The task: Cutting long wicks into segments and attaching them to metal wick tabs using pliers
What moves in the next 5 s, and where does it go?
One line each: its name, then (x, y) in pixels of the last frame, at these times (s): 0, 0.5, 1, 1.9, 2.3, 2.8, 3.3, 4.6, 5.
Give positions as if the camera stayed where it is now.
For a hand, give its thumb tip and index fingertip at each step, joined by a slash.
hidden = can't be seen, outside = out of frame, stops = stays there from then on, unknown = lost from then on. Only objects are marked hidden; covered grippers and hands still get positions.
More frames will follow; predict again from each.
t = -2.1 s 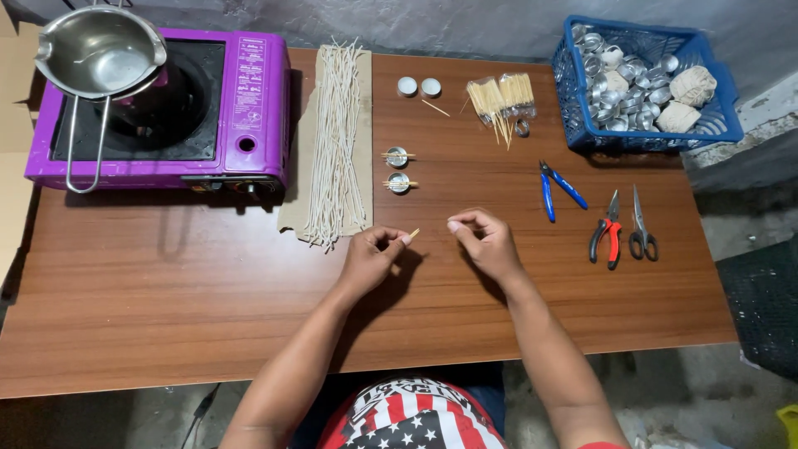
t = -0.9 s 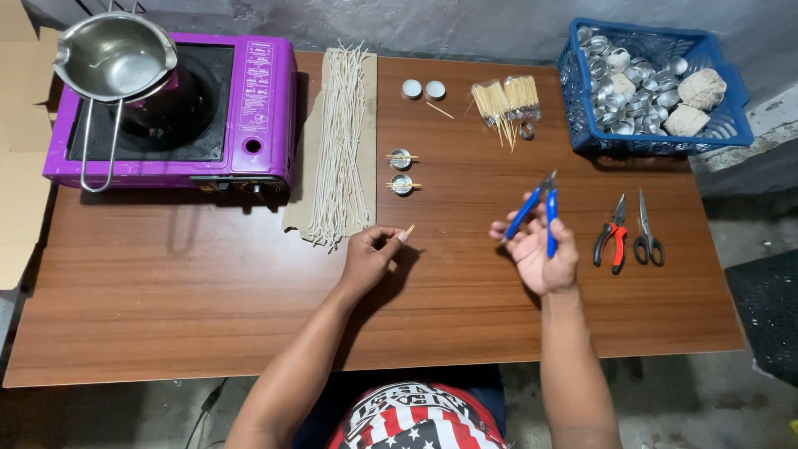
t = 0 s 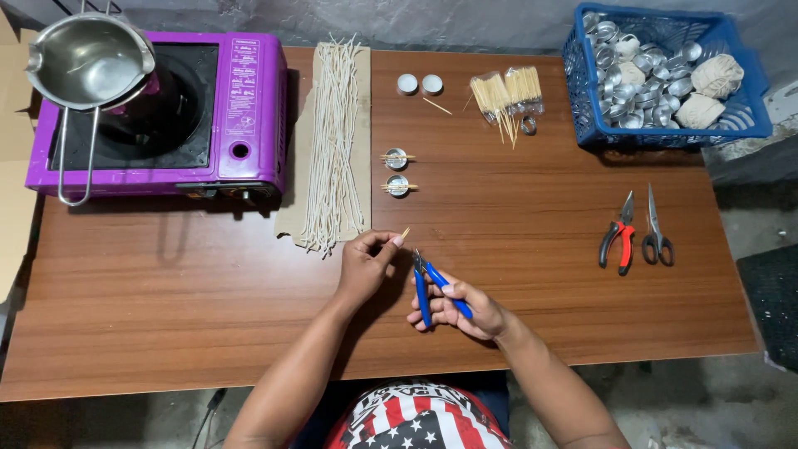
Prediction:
blue-handled flush cutters: (431, 283) (422, 277) (423, 277) (423, 277) (450, 293) (541, 193) (545, 200) stops
wire-bound pair of toothpicks: (403, 236) (408, 234) (408, 233) (411, 236) (402, 232) (410, 233) (416, 242) stops
right hand: (446, 292)/(416, 282) (431, 284)/(407, 268) (425, 275)/(411, 270) (425, 275)/(410, 273) (465, 300)/(435, 282) (526, 207)/(554, 196) (488, 213)/(485, 204) (427, 244)/(421, 244) (423, 246)/(417, 245)

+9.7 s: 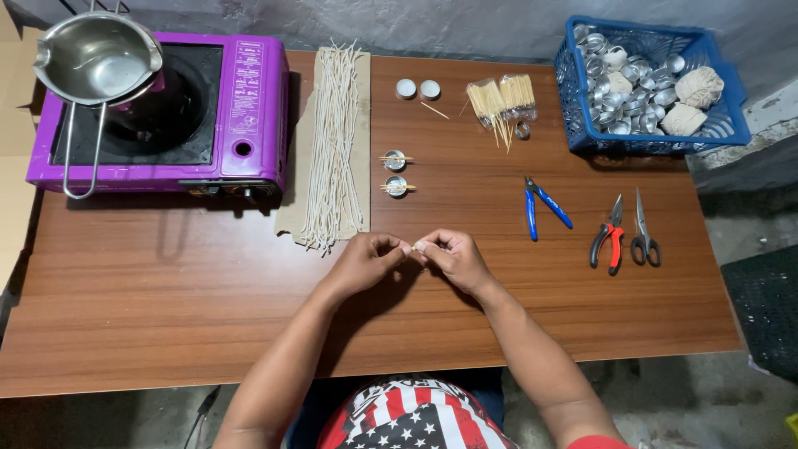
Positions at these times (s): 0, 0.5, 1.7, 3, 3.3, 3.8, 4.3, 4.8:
red and black needle-nose pliers: (611, 231) (611, 231) (611, 231) (615, 231) (619, 226) (469, 235) (437, 258) (436, 262)
wire-bound pair of toothpicks: (414, 247) (416, 243) (415, 249) (408, 235) (406, 234) (398, 227) (404, 228) (406, 231)
left hand: (405, 253)/(409, 254) (404, 248)/(407, 245) (408, 254)/(409, 253) (401, 244)/(402, 241) (399, 241)/(398, 239) (395, 237)/(395, 236) (400, 239)/(401, 237) (403, 240)/(404, 240)
right hand: (421, 249)/(416, 247) (414, 249)/(413, 249) (415, 253)/(414, 248) (594, 230)/(609, 241) (617, 225)/(623, 234) (474, 237)/(479, 250) (446, 268)/(454, 276) (442, 276)/(455, 280)

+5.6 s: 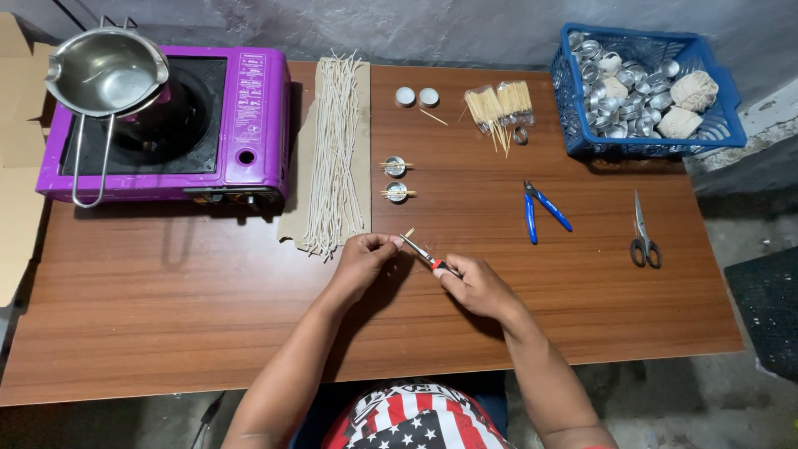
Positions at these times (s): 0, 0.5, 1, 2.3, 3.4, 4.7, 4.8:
red and black needle-nose pliers: (438, 266) (438, 263) (437, 266) (434, 265) (493, 232) (499, 235) (499, 235)
wire-bound pair of toothpicks: (407, 236) (405, 234) (406, 235) (404, 235) (405, 238) (416, 252) (416, 252)
right hand: (443, 277)/(456, 282) (442, 277)/(453, 284) (443, 279)/(455, 285) (441, 277)/(452, 284) (479, 250)/(499, 245) (426, 252)/(422, 249) (426, 252)/(420, 249)

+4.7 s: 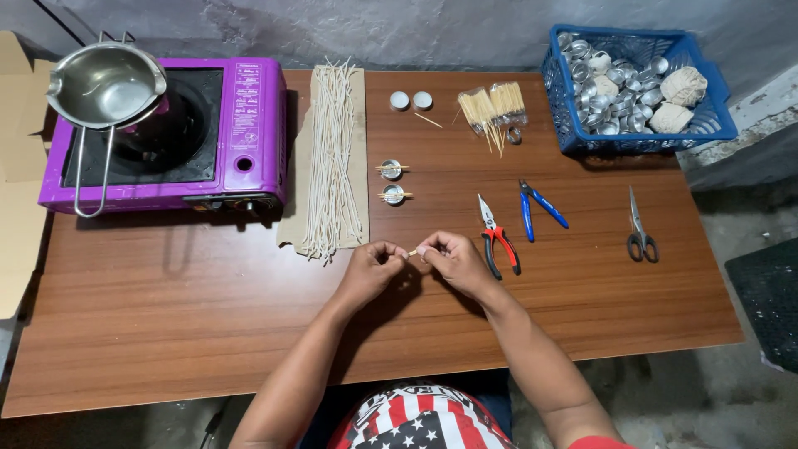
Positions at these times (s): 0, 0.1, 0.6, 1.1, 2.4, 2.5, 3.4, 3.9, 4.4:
short white wick segment: hidden hidden hidden hidden hidden hidden (376, 250) (382, 249) (393, 238)
left hand: (404, 259)/(409, 256) (406, 259)/(411, 256) (407, 257)/(409, 255) (409, 257)/(410, 254) (400, 252)/(402, 251) (397, 252)/(398, 251) (374, 253)/(369, 250) (374, 252)/(368, 251) (388, 241)/(386, 230)

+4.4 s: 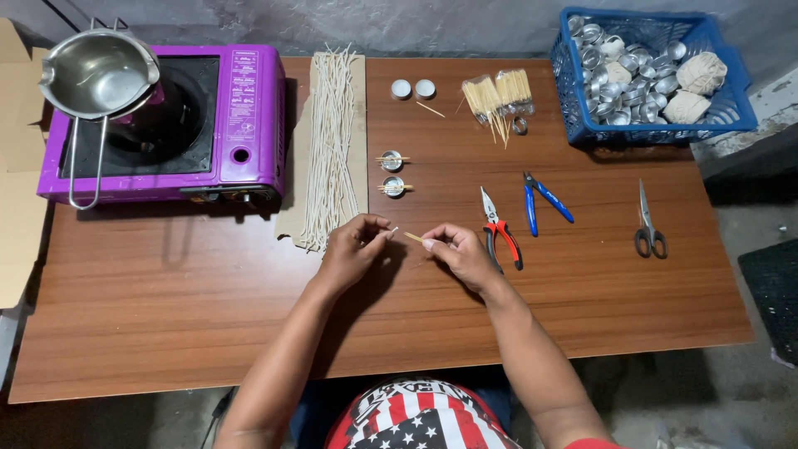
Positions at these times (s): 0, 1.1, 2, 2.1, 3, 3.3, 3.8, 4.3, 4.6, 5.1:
wire-bound pair of toothpicks: (416, 238) (415, 252) (411, 261) (411, 263) stops
short white wick segment: (393, 231) (403, 249) (404, 263) (403, 263) stops
left hand: (387, 234)/(386, 222) (401, 254)/(387, 244) (402, 268)/(386, 255) stops
right hand: (424, 244)/(421, 238) (426, 254)/(424, 253) (423, 260)/(424, 261) (422, 260)/(423, 262) (418, 267)/(415, 267) (418, 266)/(416, 265) (421, 267)/(427, 270) (421, 262)/(423, 265) stops

